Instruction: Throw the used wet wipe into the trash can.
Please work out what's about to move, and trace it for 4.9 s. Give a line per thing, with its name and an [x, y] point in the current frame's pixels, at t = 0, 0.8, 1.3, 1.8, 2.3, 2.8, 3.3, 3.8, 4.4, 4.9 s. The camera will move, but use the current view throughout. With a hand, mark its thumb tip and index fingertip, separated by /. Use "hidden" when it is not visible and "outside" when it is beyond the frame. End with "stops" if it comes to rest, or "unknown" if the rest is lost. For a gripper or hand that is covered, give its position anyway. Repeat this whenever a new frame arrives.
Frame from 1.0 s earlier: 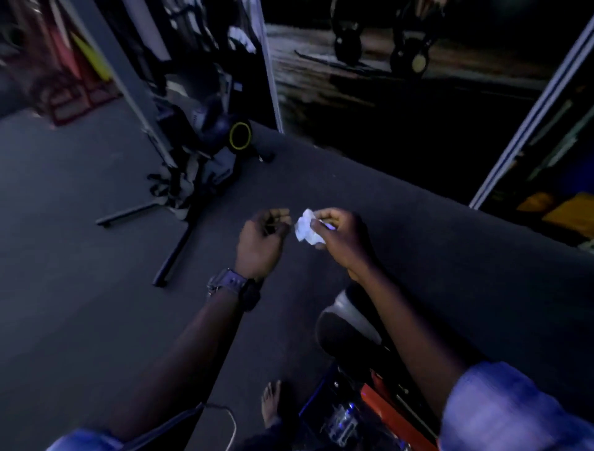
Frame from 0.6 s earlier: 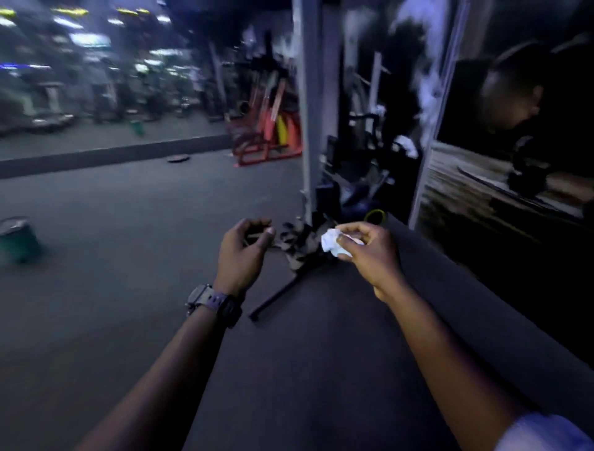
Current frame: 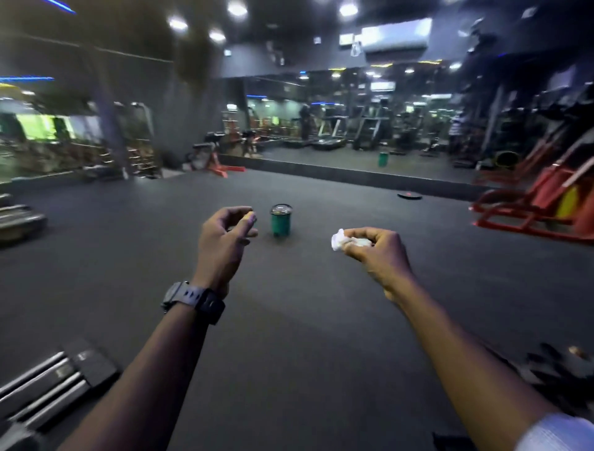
crumpled white wet wipe: [347, 242] [303, 172] [296, 161] [282, 158] [273, 161] [273, 163] [275, 164] stops
left hand: [253, 214]/[254, 211] [250, 156]/[256, 160] [255, 143]/[258, 146] [246, 145]/[249, 147] [245, 145]/[248, 147] [251, 147]/[253, 149] [258, 151]/[260, 153] [264, 151]/[265, 153] stops
right hand: [340, 245]/[342, 235] [301, 171]/[302, 170] [294, 161]/[295, 160] [280, 159]/[282, 158] [272, 161]/[273, 160] [272, 164]/[273, 163] [274, 164]/[275, 163] stops

